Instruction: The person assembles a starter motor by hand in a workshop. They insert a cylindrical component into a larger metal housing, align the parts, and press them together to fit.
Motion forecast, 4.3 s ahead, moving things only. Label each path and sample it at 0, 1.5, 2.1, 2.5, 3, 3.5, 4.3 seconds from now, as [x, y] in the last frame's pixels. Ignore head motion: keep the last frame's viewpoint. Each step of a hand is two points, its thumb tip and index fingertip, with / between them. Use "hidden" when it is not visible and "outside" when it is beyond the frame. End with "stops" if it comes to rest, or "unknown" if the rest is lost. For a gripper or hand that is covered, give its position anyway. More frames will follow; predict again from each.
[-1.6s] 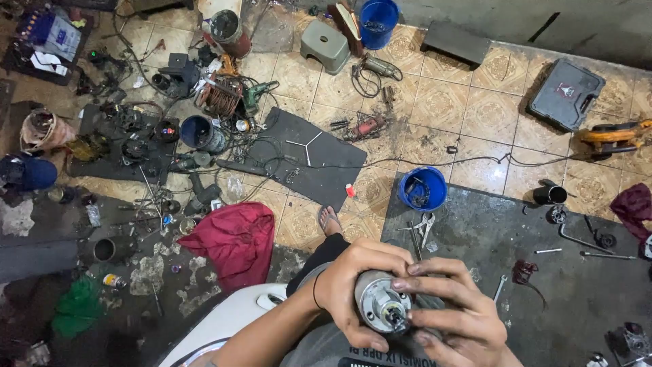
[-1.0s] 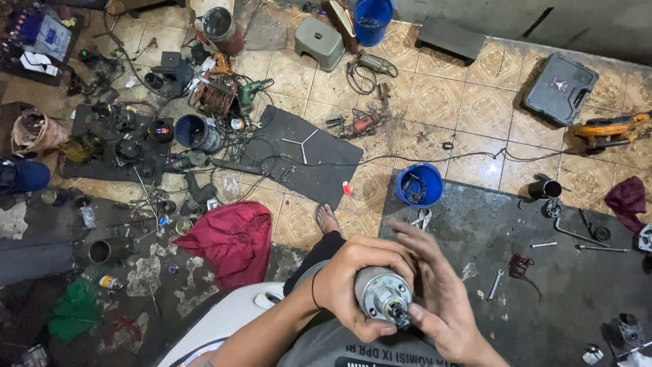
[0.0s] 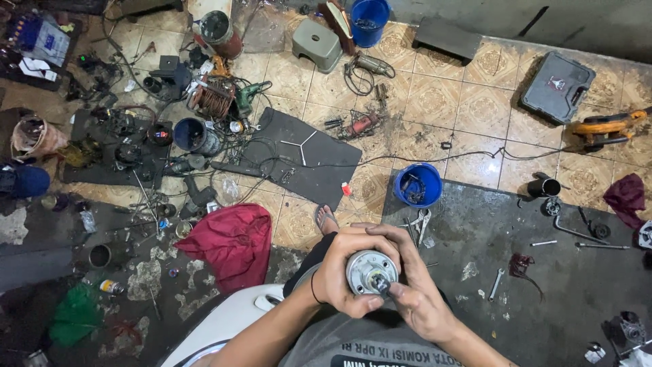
silver cylindrical starter solenoid: [372, 275] [378, 268] [427, 261] [548, 283] [630, 295] [639, 242] outside
left hand: [384, 298]/[394, 265] [392, 287]/[394, 246] [439, 274]/[438, 249] [610, 307]/[568, 282] [643, 288]/[623, 299] outside/[606, 248] outside
right hand: [391, 283]/[373, 232] [414, 270]/[367, 213] [470, 272]/[408, 215] [565, 286]/[513, 233] outside/[629, 254] [647, 257]/[648, 238] outside

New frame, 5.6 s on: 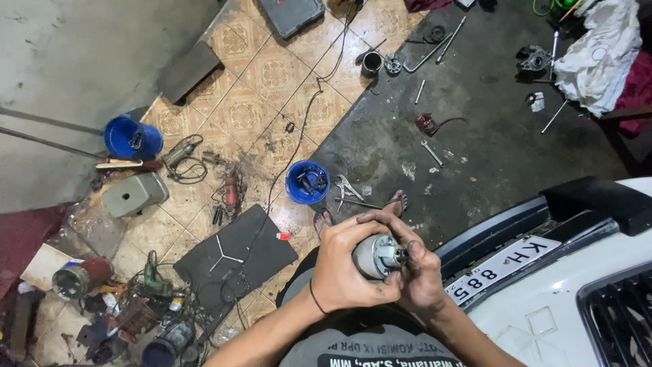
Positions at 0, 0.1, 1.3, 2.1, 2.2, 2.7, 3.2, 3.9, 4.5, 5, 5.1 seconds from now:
silver cylindrical starter solenoid: [378, 256] [375, 255] [376, 266] [377, 272] [380, 271] [437, 258] [613, 225] outside outside outside outside
left hand: [395, 276]/[394, 237] [391, 274]/[388, 238] [370, 268]/[389, 252] [390, 293]/[397, 260] [398, 294]/[401, 260] [432, 257]/[441, 242] [632, 218]/[593, 214] outside outside outside outside
right hand: [412, 244]/[364, 220] [407, 244]/[360, 218] [413, 243]/[359, 221] [414, 267]/[369, 226] [416, 265]/[370, 224] [470, 257]/[435, 233] [625, 238]/[611, 214] outside outside outside outside

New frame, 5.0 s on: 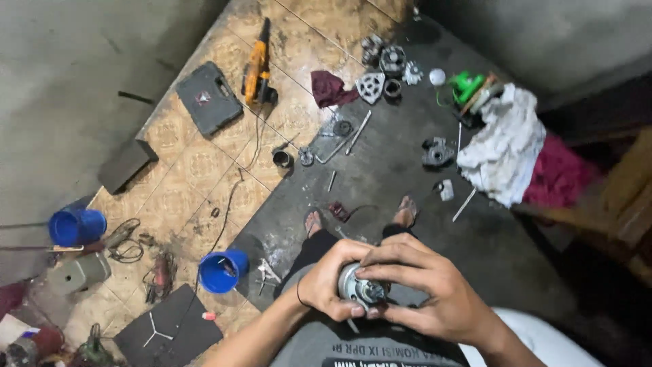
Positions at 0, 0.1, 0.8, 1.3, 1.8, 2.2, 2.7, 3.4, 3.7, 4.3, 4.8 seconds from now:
silver cylindrical starter solenoid: [362, 286] [401, 273] [373, 288] [352, 297] [367, 300] [418, 271] [509, 239] [494, 83] [455, 39] [425, 15] outside
left hand: [366, 306]/[384, 281] [395, 288]/[417, 268] [362, 289]/[380, 279] [341, 304]/[369, 286] [363, 313]/[390, 289] [421, 273]/[438, 262] [519, 234]/[515, 236] [496, 64]/[506, 83] [452, 20]/[462, 39] [419, 15]/[424, 28] outside
right hand: [371, 309]/[361, 277] [410, 299]/[397, 264] [376, 310]/[365, 278] [372, 307]/[350, 279] [388, 306]/[359, 260] [434, 274]/[403, 242] [524, 231]/[483, 223] [504, 76]/[478, 82] [467, 30]/[445, 46] outside/[425, 7] outside

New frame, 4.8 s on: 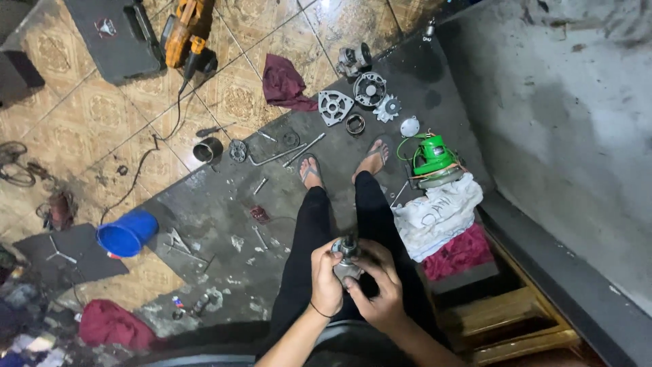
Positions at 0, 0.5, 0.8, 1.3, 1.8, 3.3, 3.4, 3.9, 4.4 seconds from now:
silver cylindrical starter solenoid: [346, 263] [366, 245] [370, 232] [388, 209] [425, 192] [385, 78] [378, 76] [369, 70] [365, 70]
cast metal starter motor housing: [354, 60] [354, 60] [354, 60] [354, 60] [354, 60] [350, 59] [350, 58] [348, 62] [339, 69]
left hand: [341, 254]/[345, 264] [348, 232]/[365, 245] [351, 223]/[367, 223] [369, 217]/[369, 208] [363, 237]/[362, 247] [351, 74]/[339, 56] [353, 68]/[337, 54] [345, 69]/[338, 55] [335, 74]/[335, 64]
right hand: [350, 277]/[353, 257] [367, 260]/[363, 230] [367, 241]/[367, 215] [388, 214]/[392, 199] [424, 188]/[431, 182] [382, 74]/[392, 65] [372, 74]/[382, 61] [362, 69]/[375, 55] [356, 72]/[368, 56]

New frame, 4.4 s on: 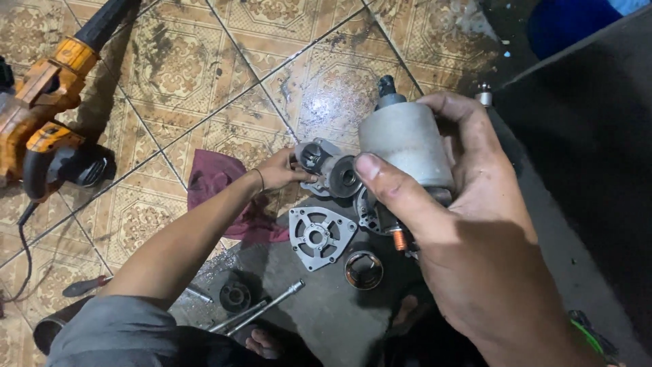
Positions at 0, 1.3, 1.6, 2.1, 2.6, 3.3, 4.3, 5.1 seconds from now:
silver cylindrical starter solenoid: [405, 153] [348, 185] [344, 179] [362, 207] [426, 289] [354, 191] stops
right hand: [370, 161]/[409, 108] [352, 166]/[337, 163] [341, 175]/[337, 166] [364, 210]/[337, 181] [466, 304]/[430, 269] [358, 186]/[349, 168] [358, 185]/[359, 181] [350, 193]/[352, 169]

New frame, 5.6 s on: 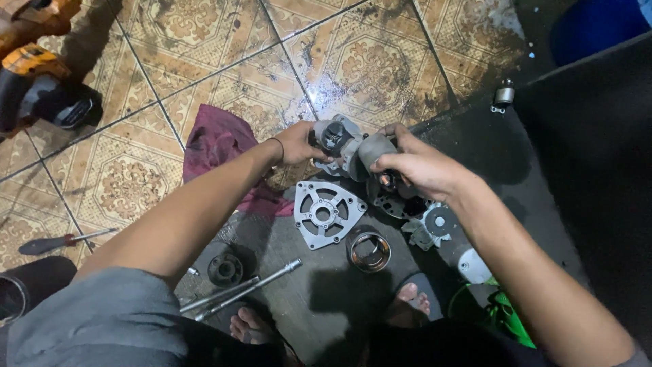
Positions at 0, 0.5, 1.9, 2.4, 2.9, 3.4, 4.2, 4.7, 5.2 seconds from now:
silver cylindrical starter solenoid: [380, 157] [387, 163] [367, 152] [359, 143] [365, 144] [374, 156] [379, 195] [375, 204] [370, 210]
left hand: [333, 160]/[335, 142] [333, 161]/[335, 142] [331, 162]/[333, 143] [331, 163]/[332, 142] [332, 159]/[332, 139] [328, 164]/[336, 111] [336, 178]/[341, 167] [333, 175]/[328, 194] [329, 187]/[330, 200]
right hand: [387, 167]/[388, 141] [390, 173]/[386, 143] [386, 175]/[353, 135] [380, 167]/[350, 135] [380, 162]/[350, 130] [382, 177]/[357, 140] [389, 218]/[359, 170] [387, 233]/[352, 184] [384, 238]/[345, 201]

